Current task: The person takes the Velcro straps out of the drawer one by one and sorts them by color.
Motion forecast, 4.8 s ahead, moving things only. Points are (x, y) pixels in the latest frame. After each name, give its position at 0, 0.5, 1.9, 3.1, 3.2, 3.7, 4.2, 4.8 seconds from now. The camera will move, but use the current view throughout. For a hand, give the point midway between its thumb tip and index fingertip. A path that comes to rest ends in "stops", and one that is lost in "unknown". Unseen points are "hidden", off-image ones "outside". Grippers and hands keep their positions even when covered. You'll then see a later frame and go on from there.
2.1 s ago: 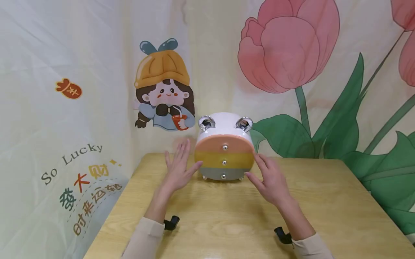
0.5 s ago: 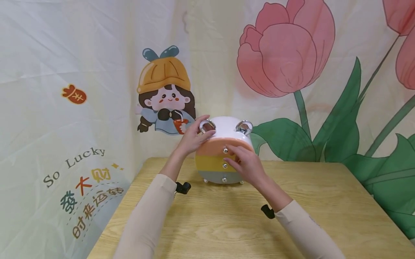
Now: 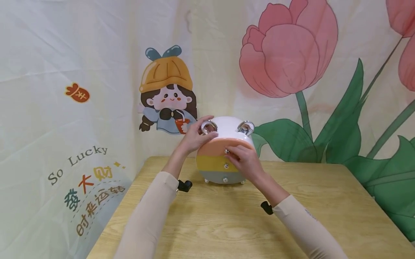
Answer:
peach-pink drawer with silver knob: (225, 147) (226, 146) (226, 152) (226, 158) stops
right hand: (214, 152) (215, 150) (215, 160) (215, 170) (214, 171) (214, 173) (216, 168) (220, 146)

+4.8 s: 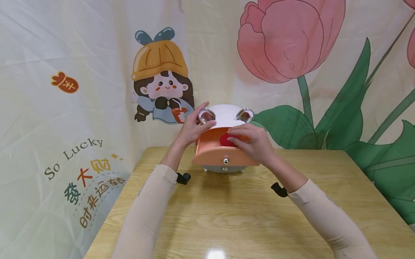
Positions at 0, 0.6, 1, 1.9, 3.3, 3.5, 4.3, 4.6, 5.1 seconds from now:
red Velcro strap roll: (228, 140) (228, 140) (230, 141) (230, 140) (232, 134) (236, 130) (249, 124) (252, 124) (261, 127)
right hand: (217, 137) (215, 140) (216, 143) (218, 145) (224, 136) (227, 132) (239, 127) (242, 127) (251, 129)

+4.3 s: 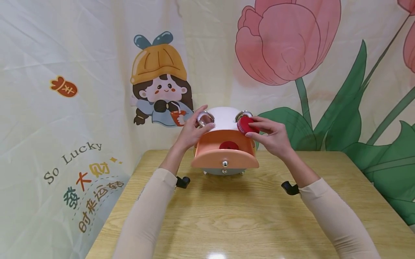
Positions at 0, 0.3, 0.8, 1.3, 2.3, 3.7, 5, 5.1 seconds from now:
red Velcro strap roll: (247, 126) (251, 126) (260, 129) (264, 133) (265, 146) (264, 158) (263, 163) (263, 163)
right hand: (238, 129) (241, 129) (249, 130) (251, 135) (250, 148) (249, 160) (248, 165) (248, 165)

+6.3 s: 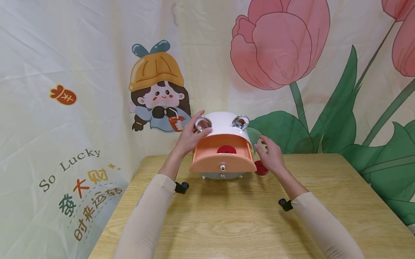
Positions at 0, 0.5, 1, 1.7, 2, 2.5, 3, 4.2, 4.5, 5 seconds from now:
right hand: (245, 140) (239, 134) (232, 136) (226, 137) (223, 140) (219, 143) (217, 147) (216, 157) (216, 158) (217, 154)

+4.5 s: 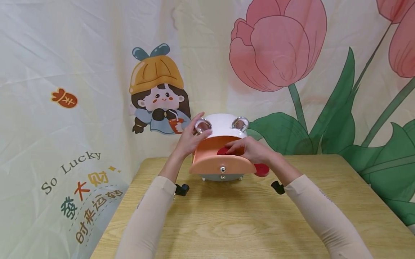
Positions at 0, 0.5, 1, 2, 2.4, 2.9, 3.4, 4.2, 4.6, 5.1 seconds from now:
red Velcro strap roll: (225, 152) (225, 152) (226, 151) (230, 142) (235, 137) (238, 138) (244, 138) (258, 141) (262, 144) (262, 146)
right hand: (216, 159) (217, 155) (218, 153) (222, 144) (226, 140) (229, 143) (234, 143) (246, 145) (249, 148) (249, 151)

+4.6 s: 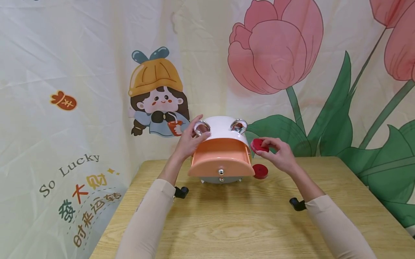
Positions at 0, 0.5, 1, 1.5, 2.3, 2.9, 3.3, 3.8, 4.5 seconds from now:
red Velcro strap roll: (260, 146) (261, 148) (262, 153) (263, 162) (262, 177) (262, 181) stops
right hand: (248, 150) (248, 152) (249, 157) (250, 166) (250, 180) (251, 183) stops

